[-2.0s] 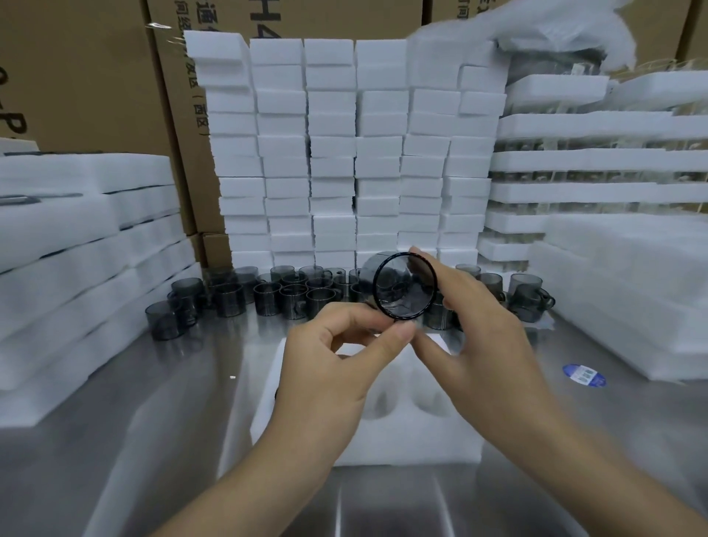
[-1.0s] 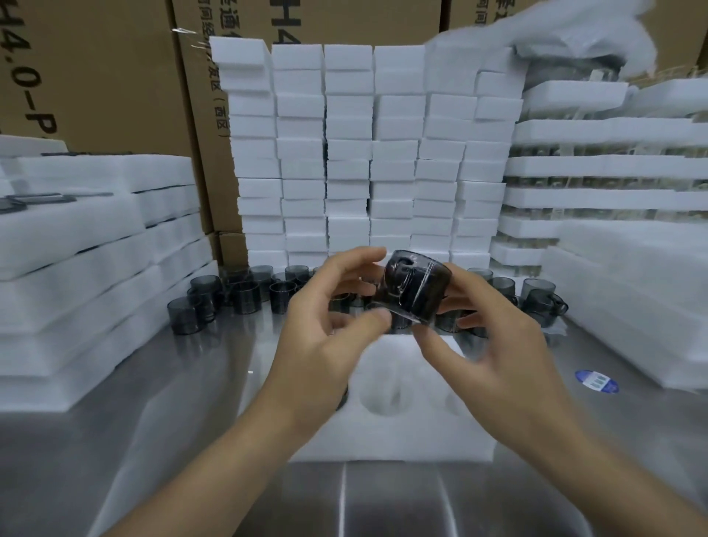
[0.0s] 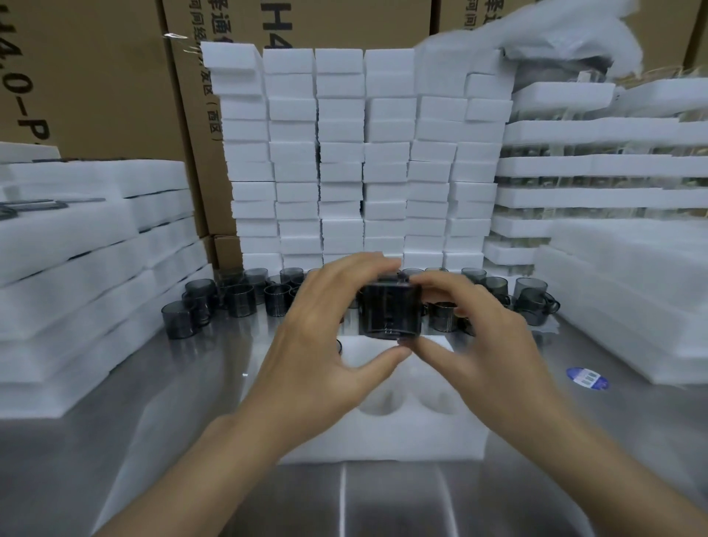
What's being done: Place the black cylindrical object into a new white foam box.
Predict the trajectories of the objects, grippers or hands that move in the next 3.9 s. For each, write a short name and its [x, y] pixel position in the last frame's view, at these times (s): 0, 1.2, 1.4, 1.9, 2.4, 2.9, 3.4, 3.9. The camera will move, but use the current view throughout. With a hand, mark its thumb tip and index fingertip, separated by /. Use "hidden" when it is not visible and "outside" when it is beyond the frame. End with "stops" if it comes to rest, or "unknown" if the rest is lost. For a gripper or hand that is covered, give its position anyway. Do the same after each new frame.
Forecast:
smoky black glass cup: [389, 309] [383, 369] [374, 379] [377, 386] [378, 394] stops
left hand: [405, 348]/[395, 264] [347, 348]/[356, 327] [345, 343]/[355, 334] [372, 340]/[369, 333] [374, 365]/[358, 331] [368, 360]/[360, 331] [396, 319]/[361, 300] [381, 296]/[352, 274]
right hand: [408, 338]/[409, 283] [376, 383]/[403, 372] [360, 407]/[393, 389] [374, 377]/[380, 335] [371, 403]/[380, 382] [422, 367]/[409, 362] [418, 362]/[412, 365] [420, 363]/[416, 369]

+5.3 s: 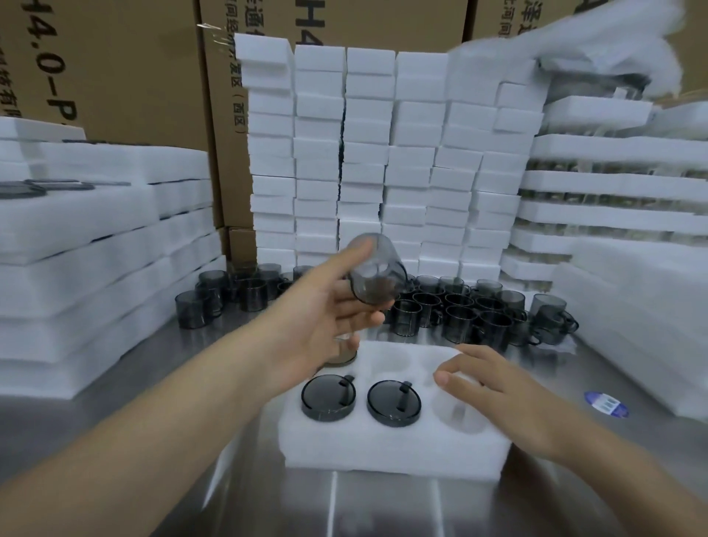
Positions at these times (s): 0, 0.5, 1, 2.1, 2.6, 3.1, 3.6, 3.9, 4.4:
smoky black glass cup: [375, 269] [394, 306] [414, 322] [444, 357] [418, 342] [403, 334] [392, 344] [392, 339] [462, 391]
left hand: [375, 247]/[398, 297] [419, 307]/[404, 302] [431, 328]/[411, 315] [449, 370]/[424, 305] [443, 359]/[431, 317] [417, 343]/[394, 292] [404, 356]/[389, 311] [404, 350]/[390, 307] [483, 409]/[454, 353]
right hand: [443, 373]/[429, 376] [447, 334]/[444, 299] [429, 349]/[439, 295] [419, 380]/[421, 330] [417, 365]/[426, 320] [449, 350]/[457, 287] [452, 357]/[449, 308] [454, 354]/[447, 313] [502, 323]/[486, 303]

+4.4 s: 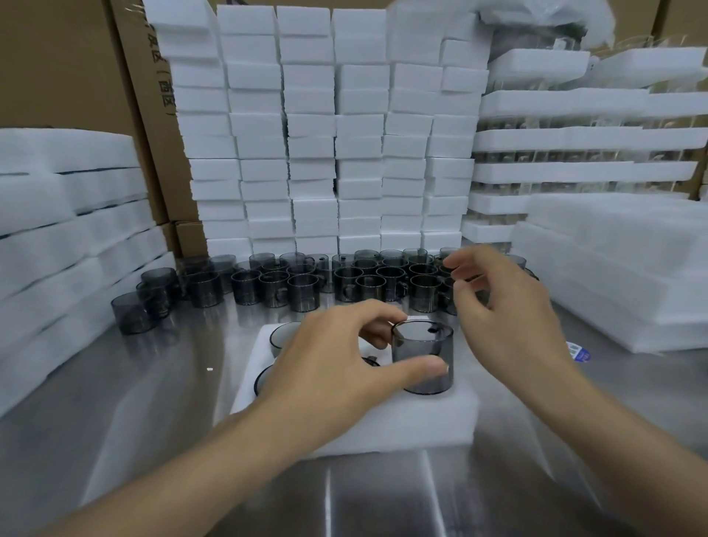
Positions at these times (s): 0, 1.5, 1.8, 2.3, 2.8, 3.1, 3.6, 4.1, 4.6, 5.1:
smoky black glass cup: [423, 355] [434, 378] [420, 374] stops
smoky black glass cup: hidden [455, 297] [455, 297] [467, 308] [372, 244] [344, 260] [339, 271] [332, 273] [316, 281] [320, 280]
left hand: [446, 372]/[415, 319] [477, 476]/[447, 339] [467, 508]/[454, 392] [345, 294]/[358, 309] [390, 329]/[341, 212] [354, 301]/[313, 220] [351, 306]/[308, 234] [349, 310]/[307, 230] [300, 253]/[341, 272] [295, 241]/[335, 237]
right hand: [463, 283]/[444, 264] [454, 299]/[440, 293] [462, 323]/[458, 291] [458, 314]/[469, 304] [376, 276]/[384, 263] [352, 298]/[365, 255] [348, 305]/[359, 240] [342, 310]/[359, 236] [330, 320]/[344, 252] [334, 317]/[347, 254]

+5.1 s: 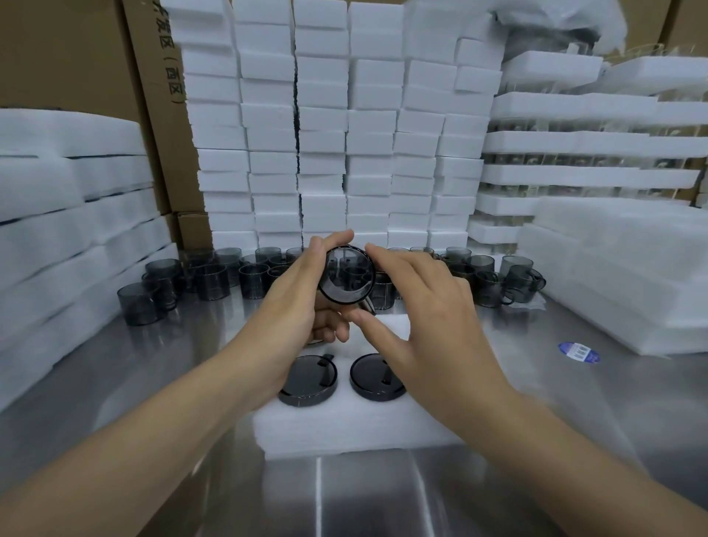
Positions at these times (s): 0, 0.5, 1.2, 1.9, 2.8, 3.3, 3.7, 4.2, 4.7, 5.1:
smoky black glass cup: [346, 275] [357, 265] [366, 282] [370, 271] [366, 273] [376, 272] [384, 287] [363, 309] [365, 310] [372, 311]
left hand: [321, 235]/[359, 232] [343, 256]/[344, 236] [361, 305]/[360, 252] [364, 311]/[359, 240] [364, 309]/[355, 248] [354, 312]/[362, 235] [370, 307]/[376, 265] [392, 324]/[371, 267] [375, 309]/[363, 271] [373, 309]/[363, 278]
right hand: [356, 313]/[370, 250] [352, 311]/[378, 258] [365, 309]/[390, 261] [368, 304]/[390, 247] [370, 303]/[390, 242] [368, 301]/[389, 255] [386, 316]/[387, 249] [406, 283]/[397, 247] [386, 293]/[373, 281] [388, 299]/[370, 294]

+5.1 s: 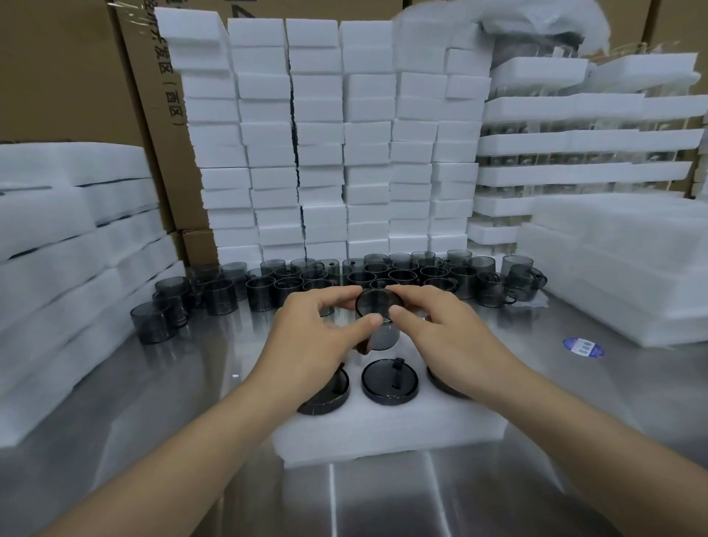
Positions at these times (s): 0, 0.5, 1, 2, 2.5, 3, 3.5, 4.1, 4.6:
smoky black glass cup: [378, 318] [376, 319] [376, 328] [375, 336] stops
smoky black glass cup: [150, 322] [150, 322] [150, 322] [158, 325] [161, 326] [275, 292] [304, 211] [307, 203] [284, 211]
left hand: [380, 316]/[368, 287] [377, 312]/[366, 295] [363, 311]/[365, 307] [205, 333]/[194, 290] [208, 334]/[174, 302] [301, 318]/[291, 270] [349, 250]/[319, 183] [310, 184]/[376, 238] [294, 179]/[383, 221]
right hand: [393, 305]/[376, 301] [384, 310]/[383, 283] [378, 320]/[380, 301] [375, 335]/[379, 324] stops

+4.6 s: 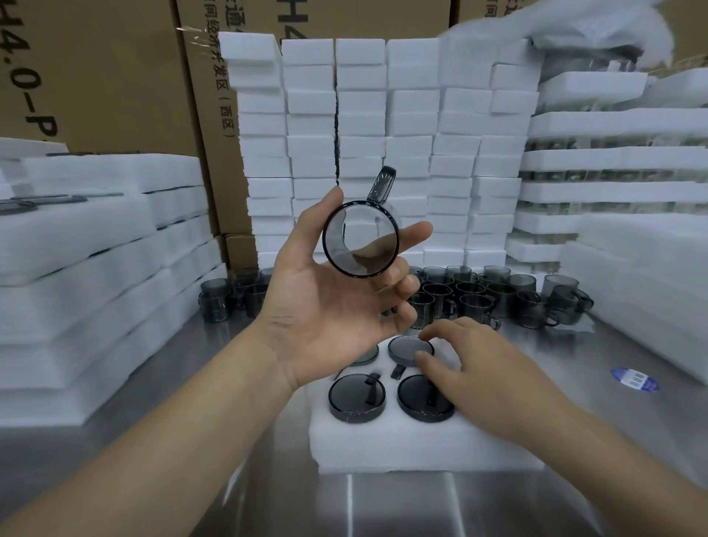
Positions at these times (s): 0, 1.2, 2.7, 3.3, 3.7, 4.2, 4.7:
smoky black glass cup: [361, 238] [420, 319] [478, 331] [465, 339] [457, 351] stops
left hand: [348, 197]/[429, 239] [418, 350]/[411, 289] [398, 347]/[403, 332] [399, 347]/[405, 337] [398, 346]/[401, 327] [407, 345]/[405, 320] [391, 342]/[367, 304]
right hand: [416, 349]/[417, 338] [413, 356]/[419, 300] [480, 354]/[461, 304] [463, 353]/[447, 314] [430, 365]/[426, 317] [429, 346]/[427, 295] [431, 342]/[423, 323]

